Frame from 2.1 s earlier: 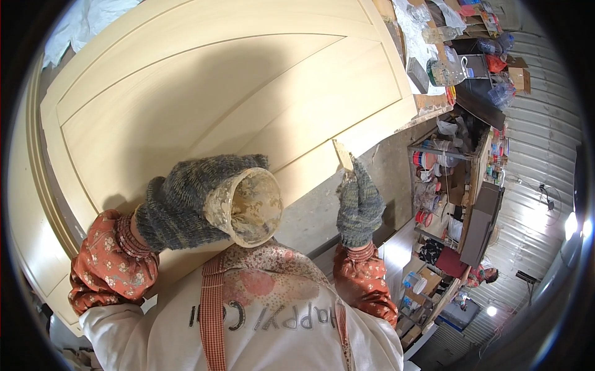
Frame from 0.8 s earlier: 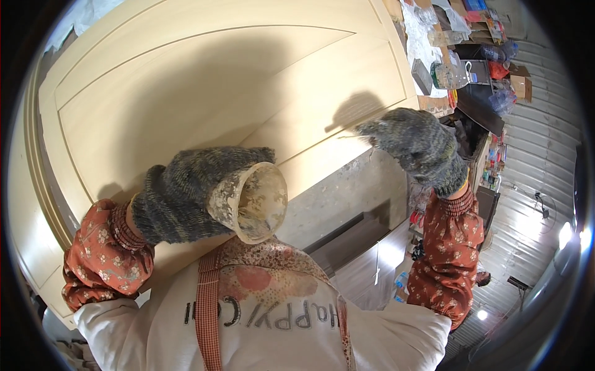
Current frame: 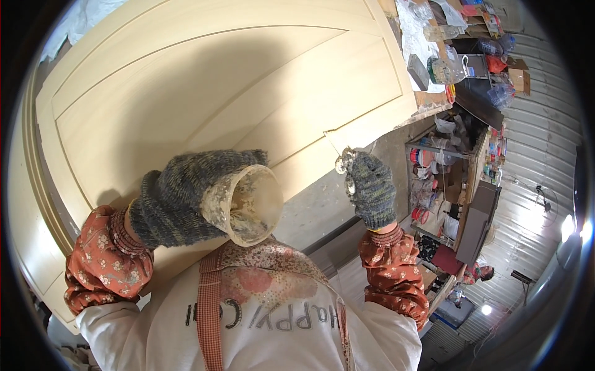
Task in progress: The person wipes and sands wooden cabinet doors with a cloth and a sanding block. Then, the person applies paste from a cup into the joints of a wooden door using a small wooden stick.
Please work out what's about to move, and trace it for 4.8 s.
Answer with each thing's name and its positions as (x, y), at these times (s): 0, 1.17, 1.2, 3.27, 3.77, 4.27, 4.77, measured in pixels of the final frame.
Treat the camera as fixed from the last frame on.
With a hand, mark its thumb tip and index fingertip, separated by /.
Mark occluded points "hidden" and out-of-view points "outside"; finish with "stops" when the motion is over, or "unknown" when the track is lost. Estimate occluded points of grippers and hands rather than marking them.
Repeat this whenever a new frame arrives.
small flat wooden stick: (336, 144) (344, 139) (343, 139) (362, 126) (362, 129) (348, 151) (348, 149)
right hand: (352, 166)/(348, 155) (344, 171)/(352, 147) (343, 171)/(352, 145) (391, 136)/(377, 119) (391, 141)/(381, 124) (360, 174)/(359, 157) (356, 172)/(357, 155)

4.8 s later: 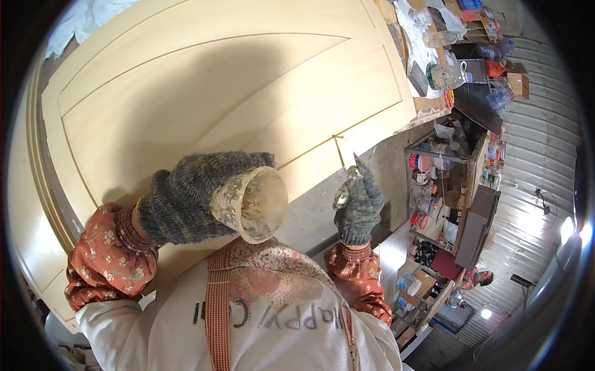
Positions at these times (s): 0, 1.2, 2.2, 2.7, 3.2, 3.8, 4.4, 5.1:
small flat wooden stick: (346, 153) (332, 152) (335, 155) (325, 160) (328, 162) (336, 156) (341, 158) (345, 142)
right hand: (353, 176)/(354, 159) (335, 185)/(339, 164) (335, 185)/(340, 167) (329, 193)/(331, 169) (330, 192)/(334, 172) (337, 179)/(341, 163) (355, 180)/(354, 162) (373, 154)/(361, 136)

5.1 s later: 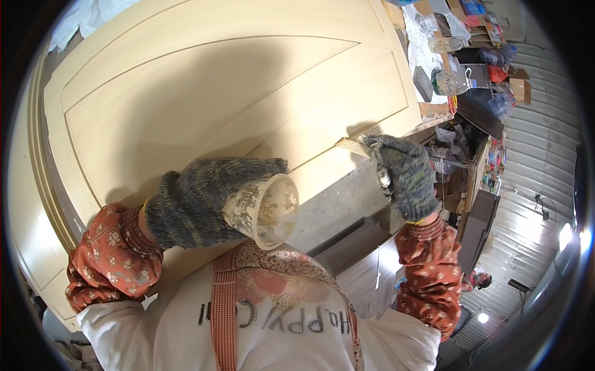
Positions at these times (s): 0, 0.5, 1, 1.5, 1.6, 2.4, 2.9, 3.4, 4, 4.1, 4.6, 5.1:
small flat wooden stick: (353, 147) (360, 144) (368, 137) (339, 149) (345, 142) (372, 134) (339, 158) (338, 159) (338, 157) (340, 157) (340, 155) (351, 162)
left hand: (260, 233)/(281, 176) (265, 229)/(281, 173) (263, 223)/(281, 173) (262, 212)/(281, 167) (263, 218)/(281, 165) (263, 221)/(281, 173) stops
right hand: (381, 159)/(369, 141) (394, 154)/(381, 135) (385, 150)/(381, 132) (376, 162)/(356, 145) (380, 154)/(366, 137) (394, 149)/(387, 133) (344, 194)/(345, 167) (346, 198)/(341, 171) (350, 193)/(345, 165) (352, 193)/(348, 166) (354, 192)/(348, 166) (353, 197)/(358, 179)

